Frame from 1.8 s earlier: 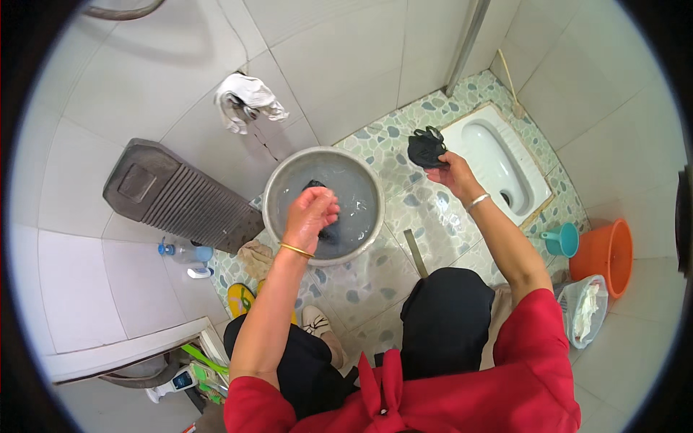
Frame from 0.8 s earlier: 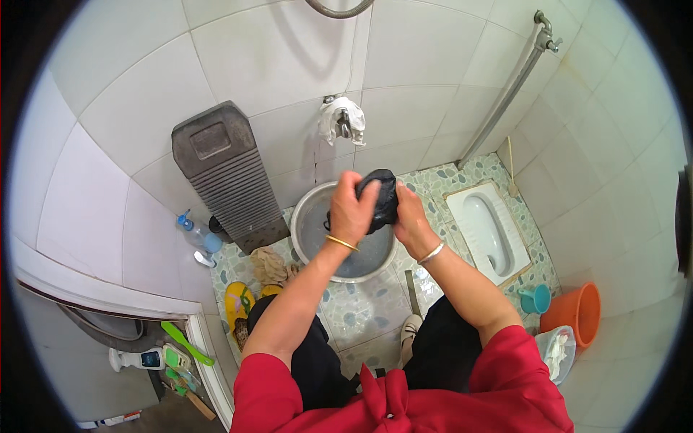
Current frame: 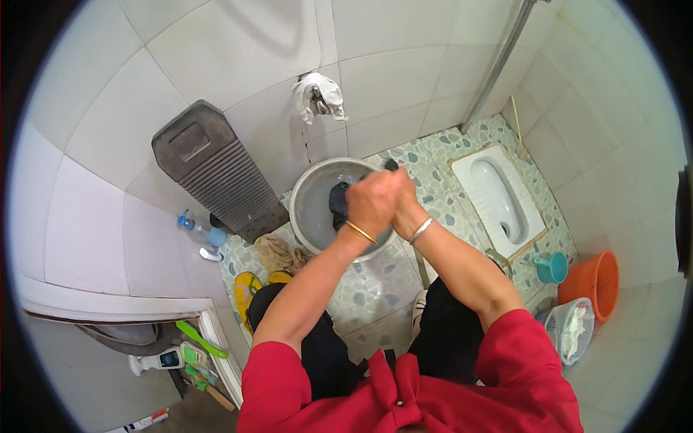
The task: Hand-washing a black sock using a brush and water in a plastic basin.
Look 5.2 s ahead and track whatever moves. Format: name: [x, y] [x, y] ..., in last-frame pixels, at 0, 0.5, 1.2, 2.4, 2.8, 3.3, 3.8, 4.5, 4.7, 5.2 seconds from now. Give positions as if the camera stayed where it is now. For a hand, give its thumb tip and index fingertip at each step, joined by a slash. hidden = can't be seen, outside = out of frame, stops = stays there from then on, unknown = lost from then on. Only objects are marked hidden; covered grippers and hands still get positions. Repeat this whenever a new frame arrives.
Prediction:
black sock: [391, 167] [379, 211] [366, 204] hidden hidden [378, 183] [362, 169] [358, 185] [376, 177] [366, 161]
left hand: [396, 177]/[389, 185] [383, 165]/[371, 165] [349, 150]/[340, 150] [405, 184]/[396, 178] [396, 178]/[394, 173] [331, 171]/[341, 184] [322, 151]/[334, 150] [348, 150]/[343, 149] [393, 179]/[378, 172] [391, 172]/[376, 181]
right hand: [396, 166]/[379, 175] [380, 158]/[368, 169] [379, 152]/[371, 171] [385, 160]/[375, 171] [382, 168]/[370, 181] [407, 133]/[379, 148] [403, 147]/[375, 155] [385, 154]/[351, 174] [385, 151]/[365, 164] [373, 174]/[355, 176]

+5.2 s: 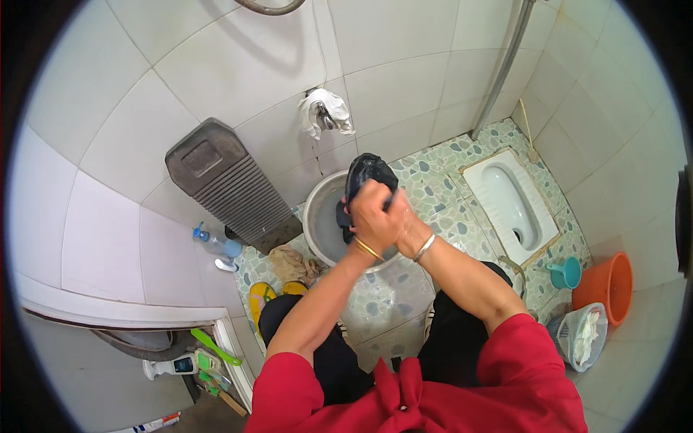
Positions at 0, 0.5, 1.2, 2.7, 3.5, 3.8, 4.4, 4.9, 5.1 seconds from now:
black sock: [370, 175] [371, 179] [374, 179] [378, 178] [375, 200] [392, 174] [371, 186] [373, 195] [392, 177]
left hand: [395, 185]/[380, 194] [351, 167]/[337, 182] [357, 172]/[350, 186] [359, 171]/[354, 182] [360, 171]/[356, 184] [360, 203]/[356, 210] [324, 162]/[323, 176] [359, 170]/[352, 178] [378, 174]/[369, 182]
right hand: [378, 187]/[360, 190] [372, 184]/[351, 185] [372, 186]/[356, 184] [370, 186]/[355, 185] [373, 188]/[355, 188] [386, 183]/[364, 189] [385, 166]/[362, 169] [372, 181]/[354, 182] [388, 176]/[368, 178]

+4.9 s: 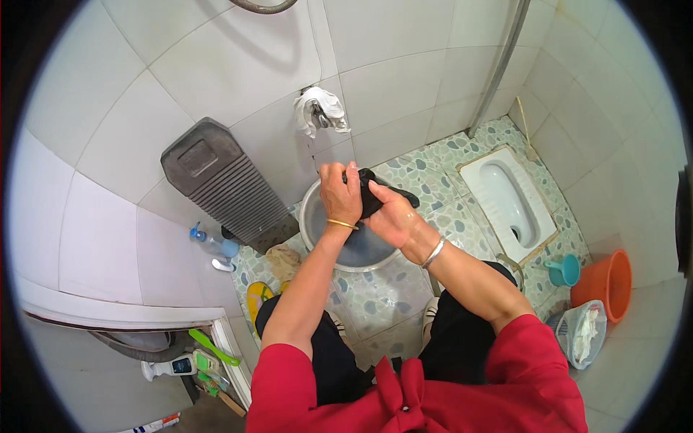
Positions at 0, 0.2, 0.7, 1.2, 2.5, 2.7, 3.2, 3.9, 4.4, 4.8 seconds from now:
black sock: [374, 193] [392, 175] [353, 191] [383, 217] [377, 212] [414, 190] [385, 200] [382, 191] [399, 181] [378, 173]
left hand: [359, 167]/[352, 176] [378, 171]/[369, 179] [328, 155]/[330, 166] [376, 195]/[364, 176] [366, 169]/[356, 184] [425, 195]/[406, 206] [381, 178]/[373, 193] [382, 194]/[383, 190] [382, 212]/[380, 198] [360, 186]/[351, 164]
right hand: [373, 178]/[355, 180] [389, 173]/[369, 176] [383, 179]/[354, 217] [374, 180]/[376, 186] [392, 168]/[372, 180] [408, 165]/[388, 178] [382, 177]/[366, 194] [402, 149]/[394, 170] [443, 129]/[425, 140] [399, 160]/[392, 158]

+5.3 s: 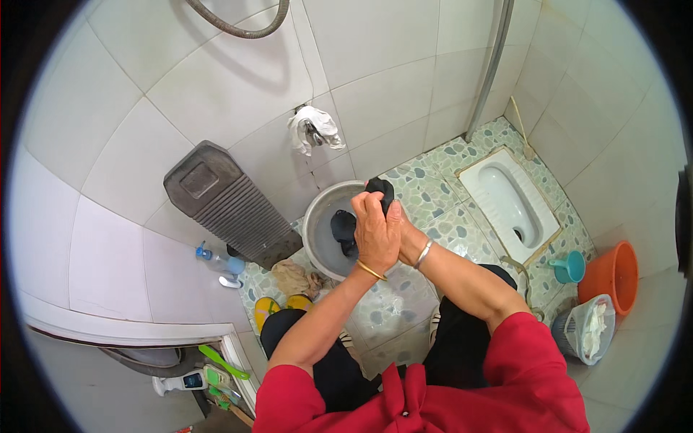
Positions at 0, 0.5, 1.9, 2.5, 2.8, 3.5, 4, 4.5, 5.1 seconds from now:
black sock: [380, 193] [327, 201] [398, 202] [362, 219] [372, 213] [356, 217] [359, 218] [367, 220] [393, 190]
left hand: [390, 203]/[375, 194] [290, 177]/[299, 184] [411, 208]/[399, 211] [347, 190]/[346, 199] [362, 187]/[355, 201] [343, 182]/[338, 200] [338, 183]/[336, 200] [364, 195]/[355, 212] [401, 182]/[385, 195]
right hand: [372, 199]/[357, 202] [355, 209]/[356, 199] [394, 174]/[384, 186] [366, 191]/[354, 202] [371, 183]/[359, 196] [360, 186]/[351, 196] [368, 181]/[356, 195] [369, 185]/[358, 198] [380, 174]/[373, 188]

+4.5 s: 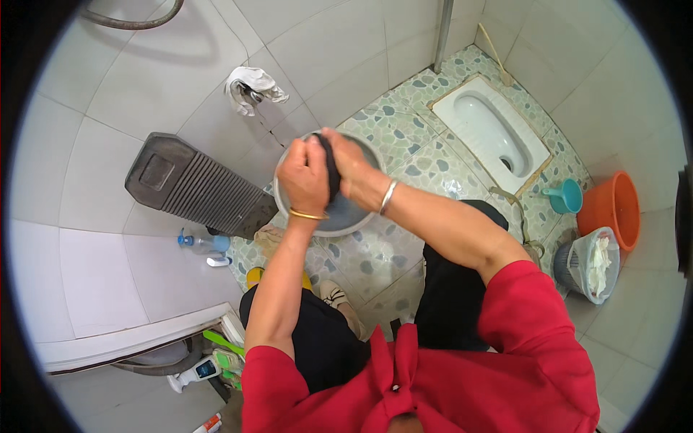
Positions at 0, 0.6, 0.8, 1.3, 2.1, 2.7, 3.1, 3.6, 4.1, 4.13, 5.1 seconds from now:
black sock: [328, 166] [347, 127] [320, 146] [322, 155] [353, 183] [330, 149] [338, 145] [348, 177] [343, 171] [343, 169] [337, 173]
black sock: [312, 186] [312, 186] [312, 186] [312, 186] [333, 192] [342, 195] [298, 164] [338, 179] [322, 179] [318, 178] hidden
left hand: [316, 140]/[311, 159] [351, 116]/[337, 134] [297, 120]/[289, 139] [304, 136]/[301, 151] [348, 214]/[341, 190] [346, 204]/[343, 194] [293, 159]/[301, 153] [335, 198]/[335, 192] [322, 180]/[322, 181] [319, 177]/[317, 177] [359, 184]/[355, 177]
right hand: [327, 128]/[318, 144] [334, 114]/[328, 130] [328, 106]/[315, 122] [329, 130]/[318, 142] [369, 203]/[361, 189] [337, 142]/[339, 139] [339, 127]/[344, 133] [355, 197]/[344, 187] [349, 166]/[349, 169] [348, 162]/[348, 165] [348, 156]/[336, 169]

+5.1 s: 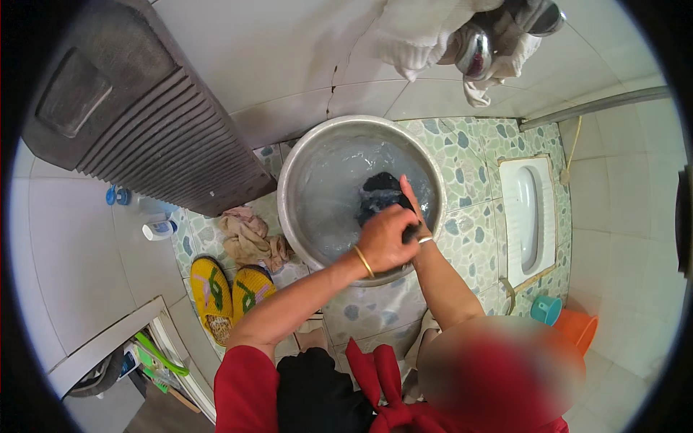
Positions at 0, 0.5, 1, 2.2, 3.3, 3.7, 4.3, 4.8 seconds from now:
black sock: [384, 197] [362, 211] [381, 212] [392, 200] [392, 205] [390, 190] [369, 188] [388, 199]
left hand: [414, 238]/[413, 226] [338, 178]/[322, 172] [372, 208]/[370, 195] [415, 220]/[414, 205] [369, 229]/[364, 179] [371, 197]/[377, 171] [363, 193]/[358, 169] [384, 222]/[384, 184]
right hand: [406, 179]/[380, 185] [396, 205]/[384, 202] [400, 194]/[390, 194] [413, 184]/[388, 189] [392, 197]/[392, 191] [407, 196]/[404, 188] [399, 194]/[397, 188] [409, 178]/[398, 181]

